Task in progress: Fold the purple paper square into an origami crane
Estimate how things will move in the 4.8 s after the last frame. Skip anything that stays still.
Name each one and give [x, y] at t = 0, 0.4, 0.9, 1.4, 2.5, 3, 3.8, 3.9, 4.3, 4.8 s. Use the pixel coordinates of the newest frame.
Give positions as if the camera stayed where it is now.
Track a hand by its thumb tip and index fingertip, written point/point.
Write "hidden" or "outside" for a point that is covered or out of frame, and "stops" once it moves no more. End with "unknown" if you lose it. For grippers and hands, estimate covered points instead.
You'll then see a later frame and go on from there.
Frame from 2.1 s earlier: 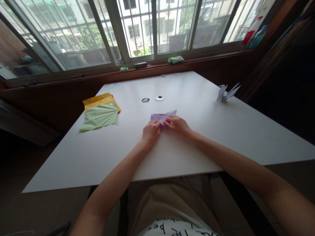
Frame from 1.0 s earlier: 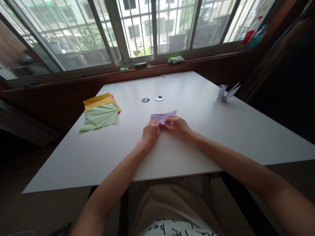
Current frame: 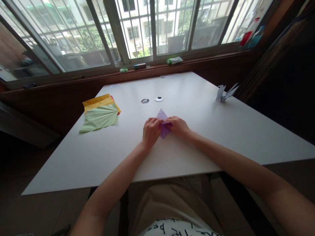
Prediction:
left hand: [160, 124]/[163, 122] [169, 131]/[170, 130] [163, 128]/[163, 120] [161, 128]/[163, 119] [160, 129]/[157, 114] [161, 128]/[158, 116] [162, 129]/[160, 117] [162, 129]/[160, 118] [162, 129]/[160, 118] [161, 129]/[158, 115]
right hand: [167, 124]/[163, 124] [168, 123]/[166, 125] [168, 118]/[164, 116] [170, 120]/[165, 118] [169, 121]/[164, 121] [168, 122]/[164, 122] stops

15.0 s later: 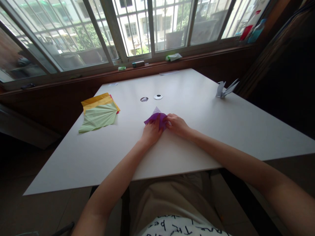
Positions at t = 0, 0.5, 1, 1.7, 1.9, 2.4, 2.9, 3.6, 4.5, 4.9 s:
left hand: [161, 127]/[159, 115] [161, 128]/[159, 115] [161, 128]/[159, 115] [161, 128]/[159, 115] [162, 128]/[159, 115] [162, 127]/[162, 120] [163, 127]/[162, 122] [160, 127]/[164, 123] [163, 128]/[165, 117] [162, 126]/[161, 115]
right hand: [168, 123]/[163, 123] [168, 123]/[163, 123] [168, 123]/[163, 123] [167, 124]/[162, 124] [167, 124]/[163, 124] [167, 124]/[162, 124] [167, 124]/[162, 124] [166, 123]/[163, 125] [166, 124]/[160, 121] [166, 122]/[159, 115]

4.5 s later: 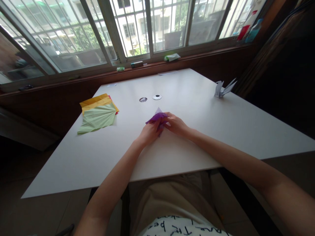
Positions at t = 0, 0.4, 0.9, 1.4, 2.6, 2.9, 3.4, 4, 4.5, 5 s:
purple origami paper: [158, 119] [158, 119] [157, 119] [160, 122] [160, 123] [160, 123] [160, 123] [160, 123] [160, 126] [160, 128]
left hand: [162, 128]/[164, 118] [161, 126]/[160, 116] [159, 125]/[160, 120] [159, 126]/[162, 123] [160, 125]/[159, 121] [159, 125]/[159, 122] [159, 123]/[159, 123] [158, 123]/[158, 122] [158, 119]/[157, 120] [158, 119]/[159, 117]
right hand: [165, 124]/[159, 122] [165, 122]/[158, 115] [163, 124]/[161, 107] [162, 126]/[158, 117] [162, 127]/[159, 118] [162, 125]/[159, 119] [162, 125]/[158, 118] [162, 125]/[160, 118] [162, 127]/[159, 119] [162, 127]/[158, 118]

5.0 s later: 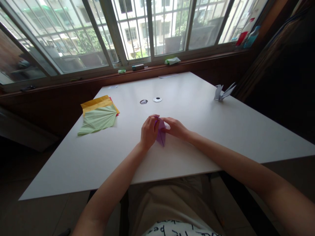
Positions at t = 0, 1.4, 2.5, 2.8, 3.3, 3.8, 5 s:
right hand: [162, 129]/[158, 121] [163, 130]/[163, 129] stops

